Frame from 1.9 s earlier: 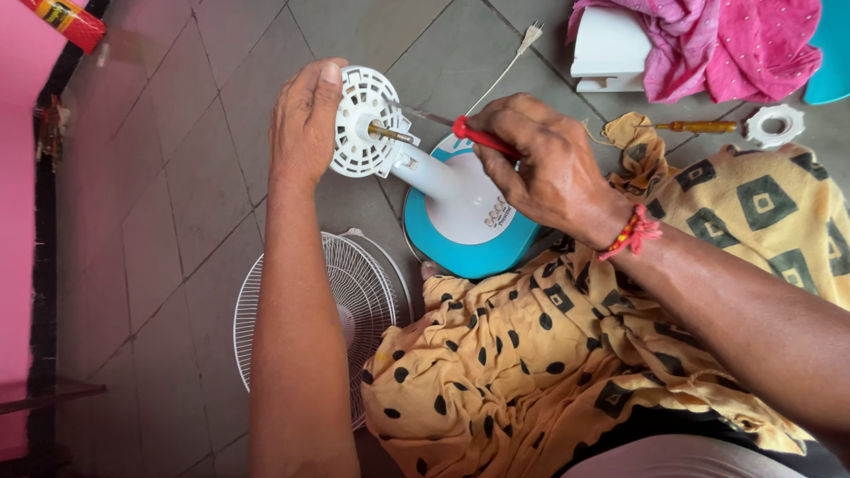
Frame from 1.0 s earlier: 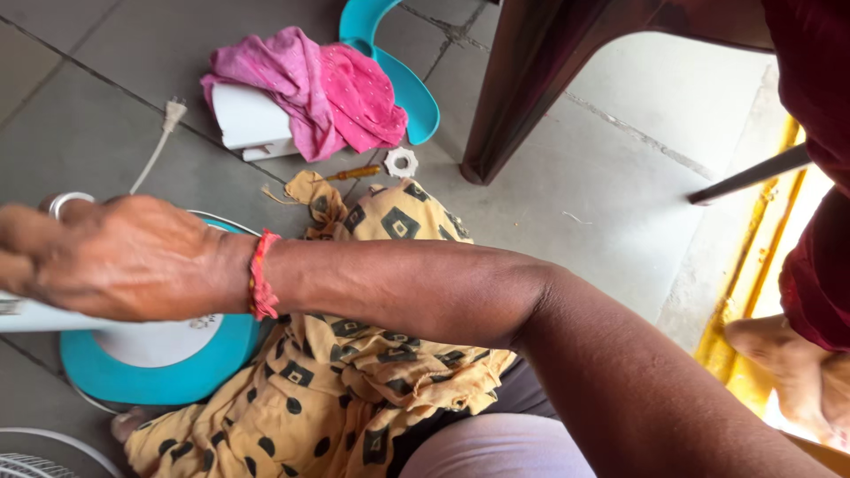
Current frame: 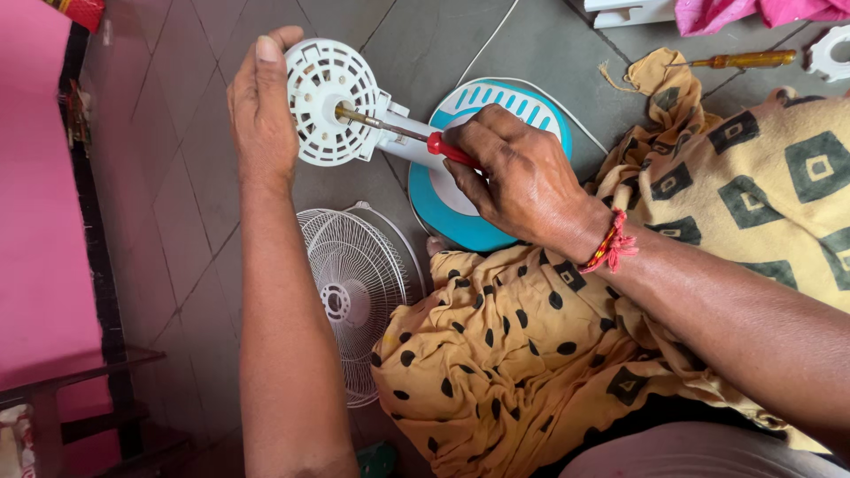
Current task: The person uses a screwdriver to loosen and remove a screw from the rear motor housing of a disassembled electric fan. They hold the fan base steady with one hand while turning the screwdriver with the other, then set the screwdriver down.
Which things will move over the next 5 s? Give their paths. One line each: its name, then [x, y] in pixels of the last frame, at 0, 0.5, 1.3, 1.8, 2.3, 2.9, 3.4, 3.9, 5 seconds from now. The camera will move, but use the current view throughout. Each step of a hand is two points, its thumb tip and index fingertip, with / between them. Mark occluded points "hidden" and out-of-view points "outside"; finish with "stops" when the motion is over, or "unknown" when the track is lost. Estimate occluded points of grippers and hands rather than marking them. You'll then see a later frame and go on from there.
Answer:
red-handled screwdriver: [436, 143] [421, 144] [442, 149] [438, 145] [430, 144] [415, 150] [430, 150] [395, 140] [413, 148]
white and teal table fan body: [418, 146] [414, 157] [419, 166] [426, 163] [424, 162] [413, 165] [416, 162] [399, 162] [413, 172]
left hand: [264, 43]/[299, 39] [265, 46]/[299, 43] [382, 164]/[266, 61] [408, 141]/[369, 119] [408, 138]/[392, 134] [269, 49]/[302, 44] [266, 48]/[280, 42] [252, 45]/[283, 32] [266, 68]/[290, 45]
right hand: [451, 166]/[452, 140] [453, 170]/[446, 151] [447, 164]/[468, 151] [442, 154]/[465, 154] [479, 176]/[442, 135] [473, 178]/[427, 144] [435, 162]/[442, 145] [435, 167]/[433, 148] [456, 173]/[426, 140]

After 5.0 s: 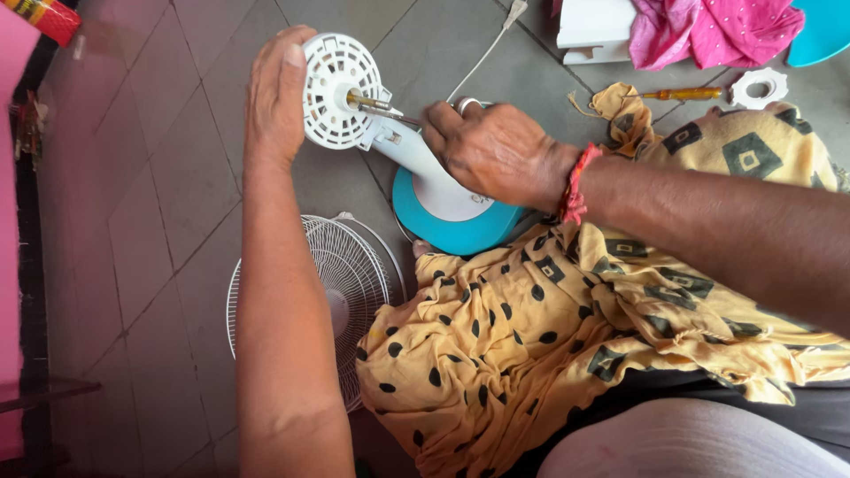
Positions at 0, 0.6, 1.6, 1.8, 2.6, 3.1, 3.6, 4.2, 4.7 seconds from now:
red-handled screwdriver: [417, 123] [432, 124] [432, 136] [433, 137] [417, 132] [452, 162] [415, 157] [422, 155] [416, 151]
right hand: [453, 148]/[429, 117] [430, 132]/[430, 122] [443, 150]/[441, 130] [443, 153]/[439, 130] [447, 158]/[432, 132] [460, 179]/[457, 153] [428, 173]/[419, 147] [441, 176]/[433, 148] [431, 169]/[423, 144]

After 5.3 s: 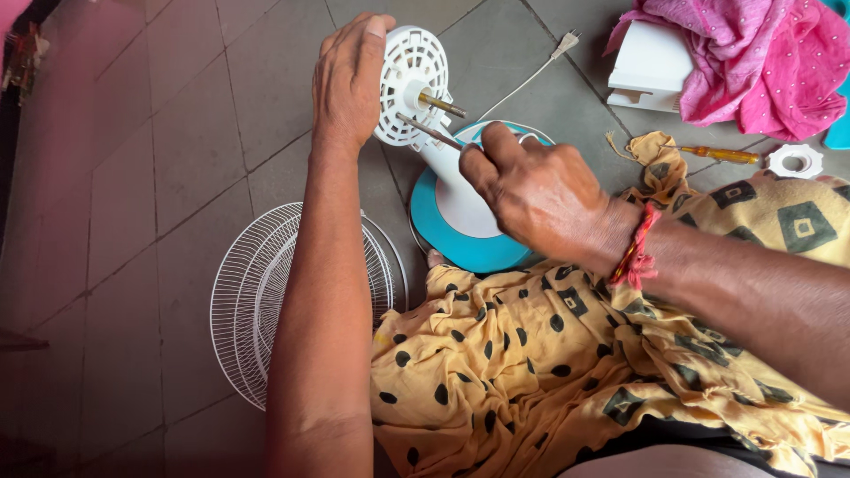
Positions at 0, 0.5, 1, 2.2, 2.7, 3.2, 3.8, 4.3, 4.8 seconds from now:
red-handled screwdriver: [458, 146] [477, 166] [473, 156] [476, 148] [481, 154] [463, 144] [474, 157] [465, 156] [465, 149]
left hand: [372, 28]/[388, 24] [423, 130]/[382, 26] [421, 136]/[404, 120] [426, 129]/[408, 116] [430, 132]/[406, 99] [426, 123]/[409, 100] [422, 126]/[407, 118] [417, 127]/[403, 84] [414, 124]/[403, 112]
right hand: [487, 181]/[481, 162] [478, 179]/[485, 164] [479, 169]/[477, 160] [495, 174]/[492, 123] [505, 143]/[492, 158] [503, 183]/[478, 144] [495, 165]/[483, 137] [485, 165]/[477, 146] [492, 191]/[463, 147]

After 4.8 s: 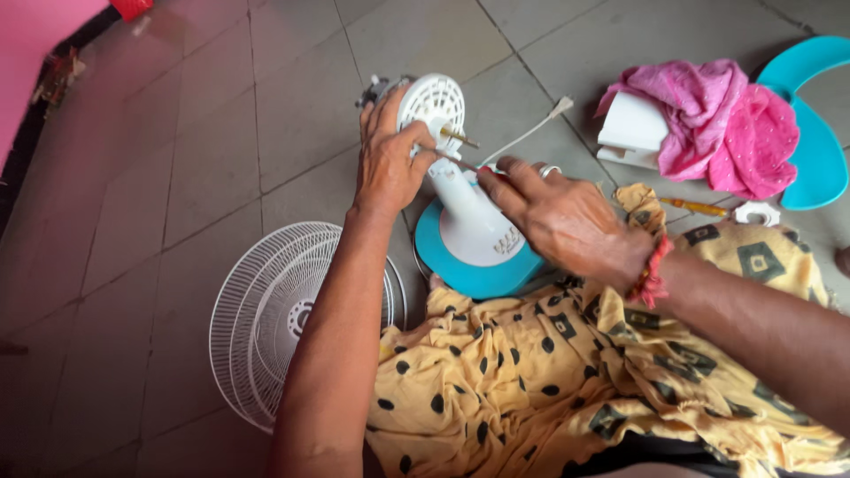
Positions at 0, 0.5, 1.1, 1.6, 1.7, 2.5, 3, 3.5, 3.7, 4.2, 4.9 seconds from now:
red-handled screwdriver: [483, 171] [476, 173] [478, 173] [479, 181] [480, 189] [460, 176] [480, 179] [483, 164] [484, 174] stops
left hand: [433, 156]/[425, 144] [438, 157]/[427, 121] [419, 136]/[406, 86] [401, 117]/[398, 71] [413, 137]/[412, 92] [423, 157]/[419, 93] [427, 154]/[422, 107] [432, 157]/[425, 144] [431, 159]/[428, 124] [429, 155]/[422, 147] [425, 156]/[418, 121]
right hand: [502, 209]/[482, 169] [497, 180]/[488, 167] [511, 205]/[489, 173] [494, 184]/[490, 188] [499, 185]/[492, 191] [493, 203]/[467, 173] [491, 172]/[493, 188] [525, 193]/[489, 157] [504, 193]/[488, 167] [509, 194]/[493, 167] [506, 172]/[491, 183]

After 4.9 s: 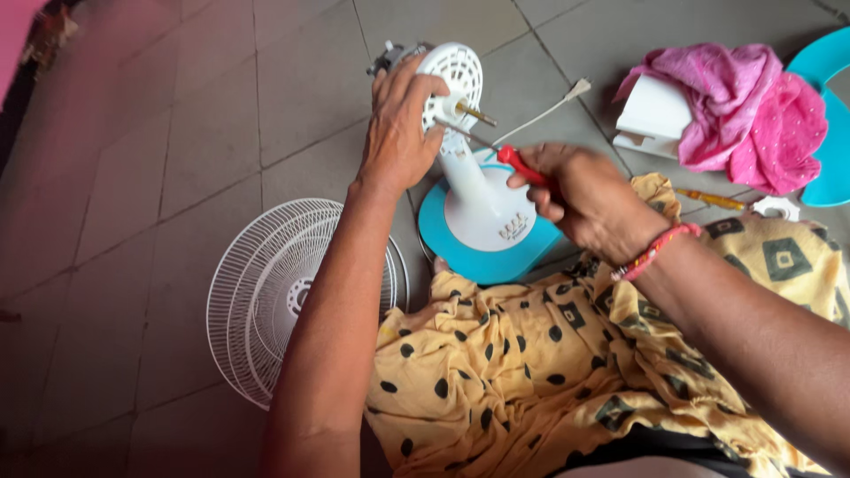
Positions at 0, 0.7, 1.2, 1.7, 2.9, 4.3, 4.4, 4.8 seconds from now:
red-handled screwdriver: [506, 155] [549, 233] [550, 230] [545, 249] [542, 187] [512, 149] stops
left hand: [445, 127]/[442, 88] [426, 109]/[416, 63] [426, 95]/[419, 60] [457, 209]/[471, 206] [416, 174]/[410, 160] [378, 84]/[376, 78] [381, 66]/[380, 54] [406, 42]/[402, 41]
right hand: [532, 149]/[514, 159] [564, 242]/[551, 238] [560, 245]/[550, 233] [567, 262]/[543, 247] [561, 216]/[559, 186] [534, 180]/[533, 148] [536, 180]/[534, 151] [542, 184]/[522, 142]

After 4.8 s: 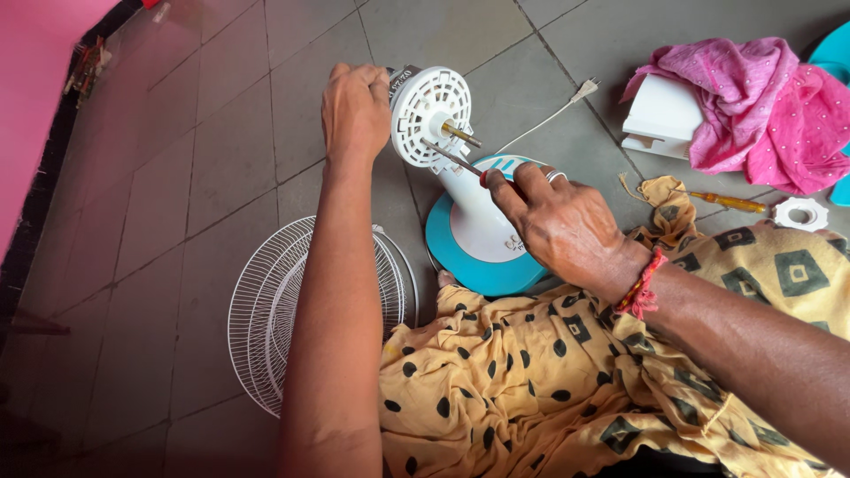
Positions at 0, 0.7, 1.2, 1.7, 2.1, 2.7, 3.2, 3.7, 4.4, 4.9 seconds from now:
red-handled screwdriver: [486, 178] [477, 177] [460, 171] [472, 182] [510, 184] [487, 143] [485, 147] [500, 129] [542, 136] [525, 136]
left hand: [383, 73]/[381, 71] [386, 59]/[391, 90] [382, 62]/[391, 93] [383, 63]/[390, 90] [393, 60]/[393, 85] [391, 64]/[394, 92] [391, 66]/[394, 85] [395, 61]/[391, 72] [392, 64]/[391, 79] [392, 64]/[391, 80]
right hand: [521, 210]/[496, 170] [479, 184]/[487, 176] [472, 191]/[479, 179] [462, 195]/[486, 167] [516, 204]/[515, 166] [503, 169]/[496, 143] [495, 166]/[496, 141] [493, 135]/[511, 130] [552, 162]/[562, 133] [537, 157]/[541, 132]

